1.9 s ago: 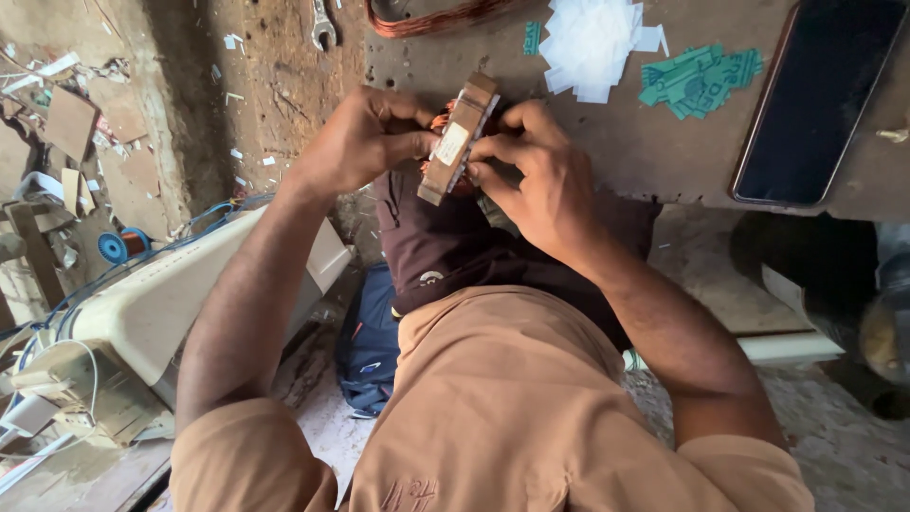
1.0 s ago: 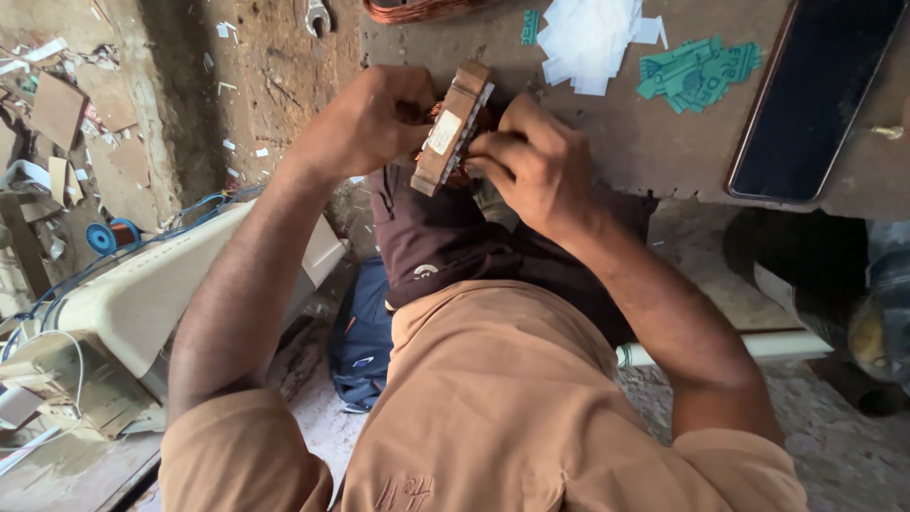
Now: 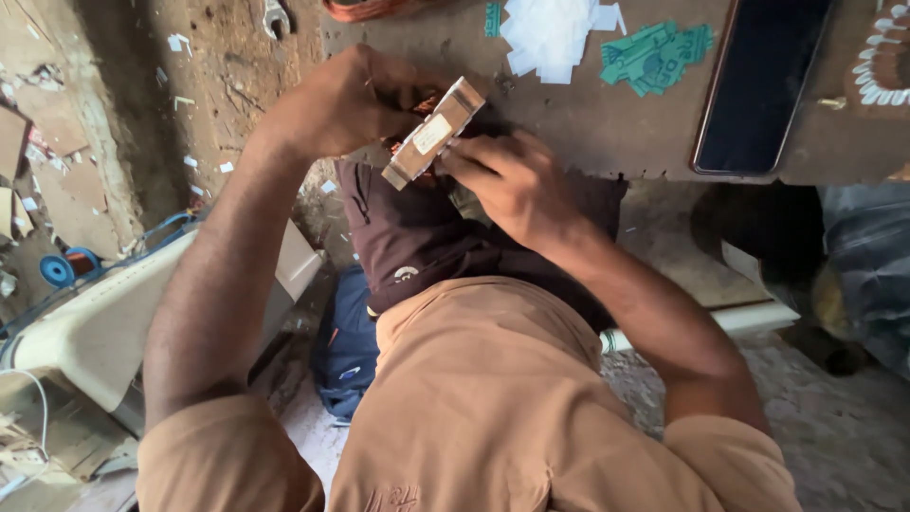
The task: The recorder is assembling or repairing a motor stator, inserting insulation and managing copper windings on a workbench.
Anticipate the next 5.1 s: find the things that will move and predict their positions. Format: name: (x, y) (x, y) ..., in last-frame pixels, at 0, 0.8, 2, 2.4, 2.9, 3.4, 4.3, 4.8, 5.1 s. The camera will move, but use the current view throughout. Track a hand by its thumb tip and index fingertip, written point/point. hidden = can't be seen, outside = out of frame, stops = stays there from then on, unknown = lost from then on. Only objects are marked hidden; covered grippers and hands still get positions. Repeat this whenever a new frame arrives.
motor stator with copper windings: (434, 134) (443, 130) (443, 130) (440, 120) (437, 122) (433, 118) stops
small folded white insulation paper: hidden (531, 171) (465, 160) hidden hidden hidden hidden hidden hidden
left hand: (413, 130)/(446, 92) (303, 116)/(292, 120) (304, 87)/(311, 92) (427, 102)/(422, 76) (421, 109)/(439, 88) (419, 119)/(436, 88) (416, 118)/(416, 57) (418, 120)/(433, 16) (418, 116)/(430, 26)
right hand: (472, 179)/(456, 164) (532, 179)/(532, 147) (481, 171)/(481, 159) (458, 158)/(458, 143) (456, 152)/(452, 140) (468, 162)/(460, 145) (463, 145)/(492, 120) (460, 122)/(471, 95) (460, 120)/(478, 86)

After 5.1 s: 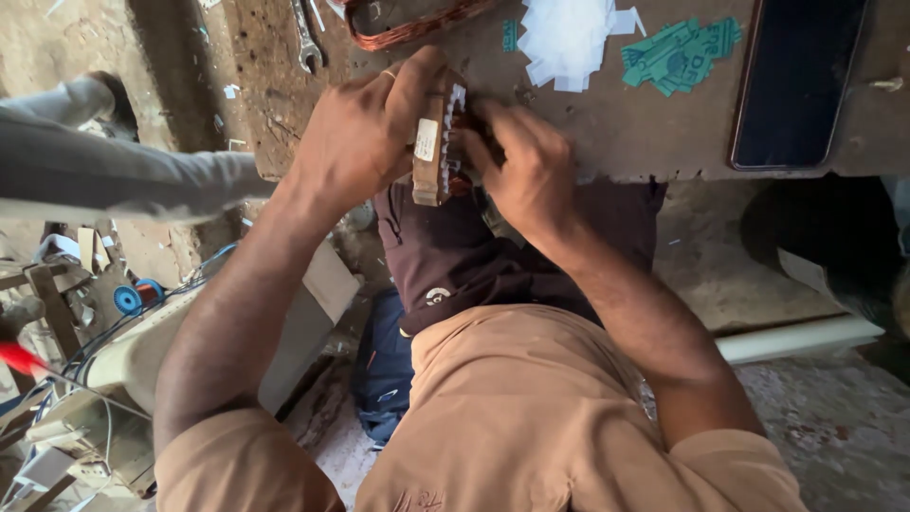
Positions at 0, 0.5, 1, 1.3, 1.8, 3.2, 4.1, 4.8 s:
left hand: (427, 134)/(431, 50) (428, 138)/(432, 46) (417, 121)/(432, 44) (429, 127)/(431, 21) (422, 124)/(440, 63) (428, 136)/(422, 51) (425, 122)/(430, 126) (435, 102)/(446, 132)
right hand: (467, 135)/(482, 102) (481, 130)/(484, 107) (486, 152)/(479, 127) (489, 126)/(479, 108) (473, 133)/(473, 101) (468, 128)/(449, 52) (477, 143)/(489, 119) (468, 155)/(470, 148)

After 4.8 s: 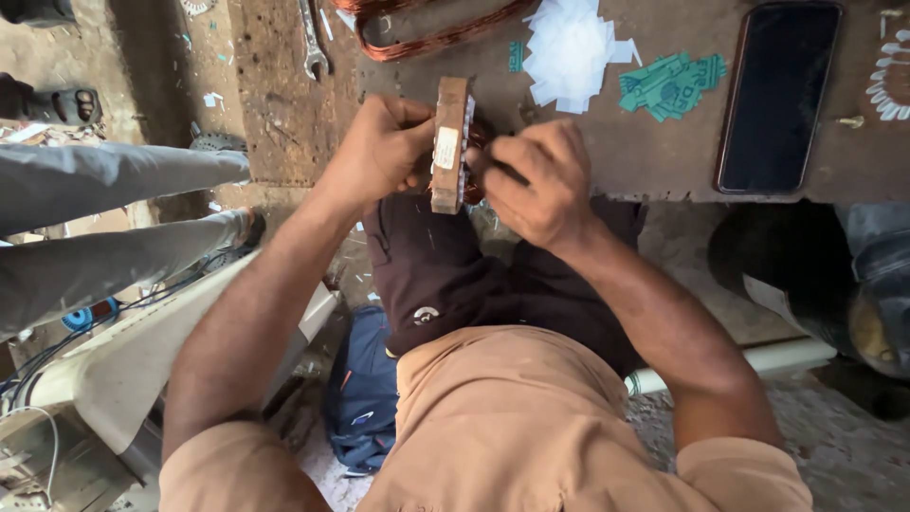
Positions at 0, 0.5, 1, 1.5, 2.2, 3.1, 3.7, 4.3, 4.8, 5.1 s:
left hand: (450, 116)/(457, 145) (451, 119)/(458, 145) (449, 129)/(459, 142) (442, 148)/(452, 130) (442, 149)/(447, 121) (433, 124)/(435, 117) (435, 140)/(461, 86) (430, 123)/(435, 134) (442, 153)/(454, 157) (444, 153)/(453, 129)
right hand: (481, 166)/(485, 159) (481, 166)/(480, 157) (494, 187)/(487, 151) (486, 153)/(492, 120) (490, 136)/(502, 137) (472, 153)/(484, 120) (482, 146)/(494, 138) (525, 143)/(501, 124) (513, 168)/(512, 138) (483, 152)/(488, 134)

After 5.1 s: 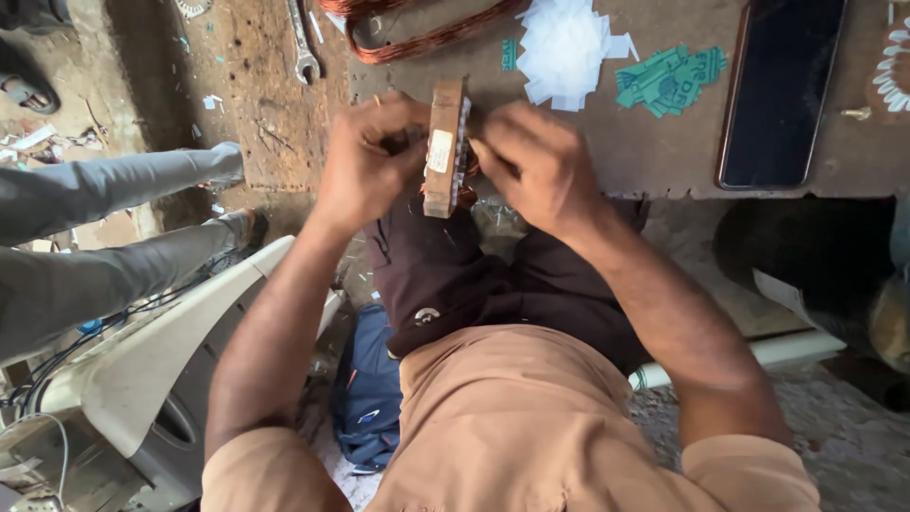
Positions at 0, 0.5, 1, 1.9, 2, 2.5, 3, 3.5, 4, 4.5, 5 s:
small folded white insulation paper: hidden hidden hidden hidden hidden hidden hidden (529, 197) (518, 263) (505, 148) hidden
left hand: (436, 151)/(444, 126) (432, 143)/(439, 115) (425, 147)/(441, 119) (423, 117)/(429, 115) (424, 113)/(429, 111) (430, 126)/(446, 70) (436, 130)/(440, 70) (378, 204)/(368, 217) (504, 271)/(506, 256) (320, 139)/(331, 146) (442, 128)/(453, 70)
right hand: (476, 149)/(480, 130) (489, 140)/(476, 122) (482, 135)/(480, 123) (462, 153)/(465, 121) (462, 150)/(469, 116) (475, 152)/(485, 121) (530, 121)/(537, 94) (538, 219)/(533, 208) (523, 263)/(532, 244) (517, 177)/(519, 162) (485, 135)/(487, 126)

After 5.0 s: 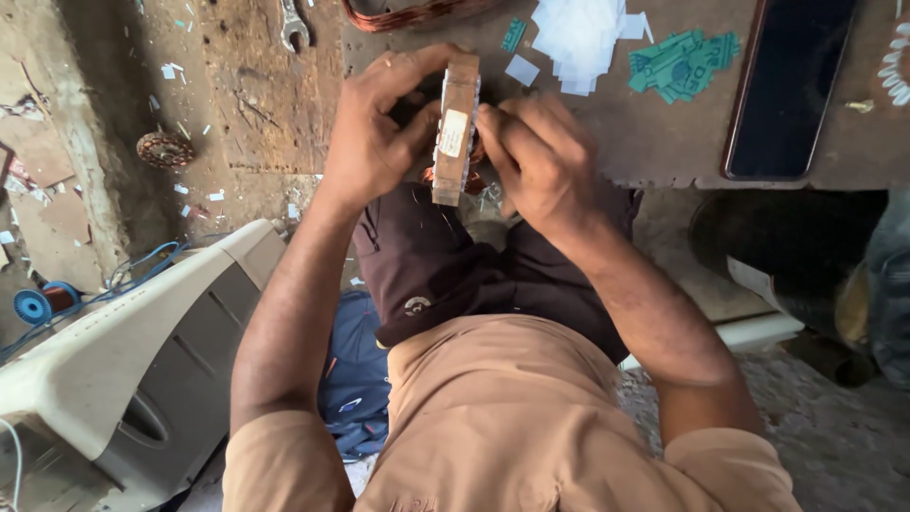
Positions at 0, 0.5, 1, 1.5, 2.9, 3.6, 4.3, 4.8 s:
left hand: (439, 112)/(453, 50) (437, 109)/(445, 53) (443, 108)/(445, 53) (429, 117)/(441, 53) (431, 108)/(455, 58) (430, 185)/(388, 110) (466, 82)/(467, 60) (430, 84)/(456, 66)
right hand: (484, 120)/(488, 111) (481, 120)/(486, 108) (483, 132)/(507, 111) (472, 116)/(504, 101) (471, 118)/(490, 101) (516, 156)/(499, 138) (440, 194)/(443, 177) (466, 187)/(460, 169)

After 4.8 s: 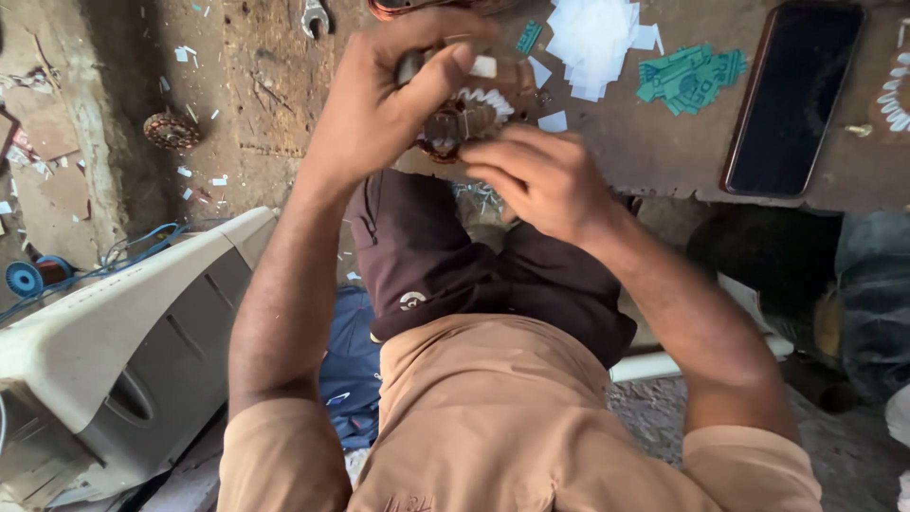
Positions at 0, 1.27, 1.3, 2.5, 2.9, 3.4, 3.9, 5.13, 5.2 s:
motor stator with copper windings: (469, 97) (504, 119) (504, 119) (519, 104) (519, 96) (486, 106) (502, 101) (500, 99) (501, 93)
left hand: (456, 55)/(483, 41) (508, 95)/(519, 83) (511, 97)/(519, 85) (534, 66)/(516, 77) (539, 49)/(524, 60) (447, 141)/(425, 52) (497, 182)/(470, 153) (486, 183)/(467, 141) (481, 174)/(469, 140)
right hand: (477, 170)/(474, 149) (493, 200)/(478, 165) (495, 198)/(478, 164) (496, 167)/(481, 155) (492, 168)/(478, 153) (499, 180)/(505, 150) (501, 174)/(518, 157) (541, 153)/(538, 123) (528, 163)/(528, 133)

